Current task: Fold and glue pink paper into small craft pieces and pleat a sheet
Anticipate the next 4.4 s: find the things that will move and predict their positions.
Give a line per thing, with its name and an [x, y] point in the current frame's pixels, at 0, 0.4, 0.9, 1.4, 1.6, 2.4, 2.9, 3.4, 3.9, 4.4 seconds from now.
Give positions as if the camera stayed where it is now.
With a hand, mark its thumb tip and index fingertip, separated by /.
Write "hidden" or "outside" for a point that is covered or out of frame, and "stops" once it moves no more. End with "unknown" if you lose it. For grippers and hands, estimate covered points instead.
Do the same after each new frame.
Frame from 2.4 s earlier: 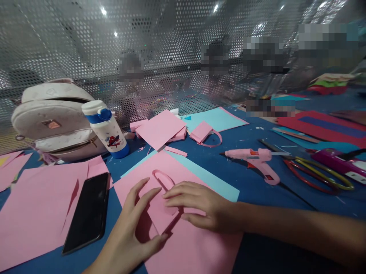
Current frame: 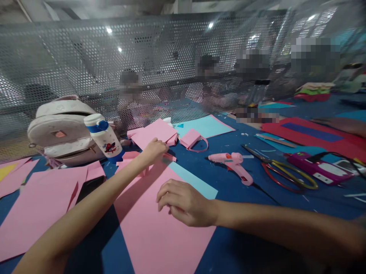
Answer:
narrow pink paper strip: [170, 157] [168, 156] [177, 156] [162, 206] [164, 201] [163, 199] hidden hidden hidden hidden
pink hot glue gun: [231, 162] [231, 162] [231, 162] [231, 162] [231, 162] [223, 167] [175, 194] [172, 193] [174, 193] [178, 190]
left hand: [168, 156]/[170, 149] [166, 155]/[166, 150] [171, 160]/[172, 159] [153, 206]/[155, 205] [148, 224]/[159, 215] [145, 231]/[155, 222] [143, 232]/[152, 223] [143, 234]/[153, 225] stops
right hand: [170, 204]/[161, 212] [170, 204]/[161, 214] [170, 201]/[158, 206] [176, 204]/[172, 213] [222, 199]/[232, 213] [217, 179]/[219, 178] [172, 205]/[179, 203] [173, 205]/[169, 199] [173, 204]/[175, 202] [177, 201]/[183, 205]

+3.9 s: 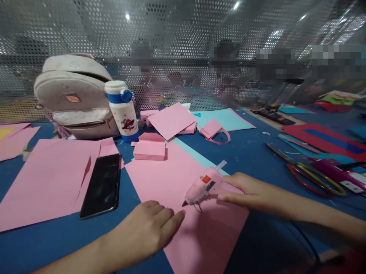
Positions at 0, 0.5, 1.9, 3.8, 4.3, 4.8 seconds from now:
pink hot glue gun: [210, 184] [213, 181] hidden hidden hidden [225, 169]
right hand: [216, 196]/[207, 193] [219, 194]/[217, 197] unknown

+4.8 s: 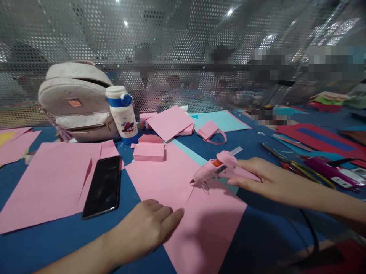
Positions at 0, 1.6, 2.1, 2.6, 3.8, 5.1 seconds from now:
narrow pink paper strip: [188, 193] [188, 192] [189, 191] [188, 192] [185, 200] [188, 192]
pink hot glue gun: [220, 167] [221, 166] [221, 161] [219, 165] [214, 178] [214, 167]
right hand: [226, 179]/[219, 168] [225, 178]/[223, 179] [222, 170]/[223, 174] [224, 176]/[222, 178] [220, 192]/[212, 184] [220, 178]/[214, 173]

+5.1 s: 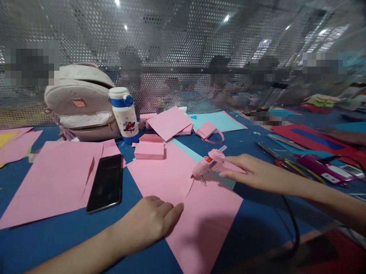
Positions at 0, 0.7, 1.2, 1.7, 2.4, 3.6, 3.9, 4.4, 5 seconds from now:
narrow pink paper strip: [188, 187] [188, 186] [188, 186] [189, 187] [190, 187] [190, 187] [191, 188] [192, 187] [195, 186]
pink hot glue gun: [212, 163] [213, 162] [213, 160] [215, 160] [222, 155] [253, 142] [261, 151] [261, 158] [266, 158]
left hand: [171, 214]/[182, 207] [171, 214]/[182, 207] [171, 215]/[182, 207] [171, 214]/[182, 207] [171, 214]/[183, 206] [171, 213]/[184, 206] [171, 213]/[184, 207] [171, 214]/[185, 207] [178, 203]/[181, 201]
right hand: [217, 172]/[212, 170] [219, 171]/[214, 165] [218, 170]/[217, 171] [220, 169]/[219, 172] [224, 165]/[228, 171] [253, 143]/[253, 152] [259, 155]/[259, 162] [261, 165]/[259, 165] [278, 180]/[273, 179]

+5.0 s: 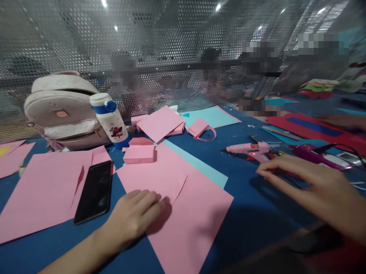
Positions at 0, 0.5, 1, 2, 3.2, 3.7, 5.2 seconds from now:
pink paper handbag with handle: [140, 152] [140, 152] [140, 152] [140, 152] [141, 153] [138, 166] [139, 168]
narrow pink paper strip: [180, 188] [182, 185] [176, 178] [177, 195] [150, 157] [138, 169] [138, 171]
left hand: [161, 207]/[166, 205] [172, 193]/[171, 196] [158, 179]/[160, 184] [162, 196]/[166, 203] [140, 152]/[140, 147] [135, 161]/[134, 161] [135, 158]/[136, 158]
right hand: [262, 176]/[258, 175] [220, 182]/[221, 187] [199, 175]/[198, 178] [184, 184]/[183, 185] [153, 158]/[155, 154] [141, 172]/[142, 167] [135, 169]/[137, 162]

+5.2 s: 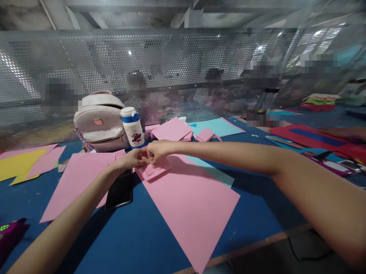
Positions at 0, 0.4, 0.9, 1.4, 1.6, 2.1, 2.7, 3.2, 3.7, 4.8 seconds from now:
pink paper handbag with handle: [156, 169] [155, 169] [159, 159] [173, 161] [173, 161] [172, 159] [173, 159] [176, 162] stops
narrow pink paper strip: [156, 170] [155, 171] [161, 161] [179, 167] [177, 169] [178, 169] [178, 166] [179, 168] [178, 168] [183, 168]
left hand: [153, 159]/[153, 160] [153, 163]/[153, 160] [155, 156]/[156, 154] [167, 167]/[171, 164] [166, 170]/[170, 166] [168, 171]/[170, 161] [167, 169]/[169, 159] [176, 168]/[174, 163] [173, 170]/[173, 166] [179, 172]/[178, 166]
right hand: [154, 168]/[155, 163] [155, 166]/[154, 163] [166, 149]/[164, 141] [183, 167]/[177, 152] [183, 167]/[177, 157] [182, 164]/[179, 164] [184, 157]/[179, 160] [180, 167]/[178, 164] [181, 166]/[180, 165] [179, 171]/[174, 159]

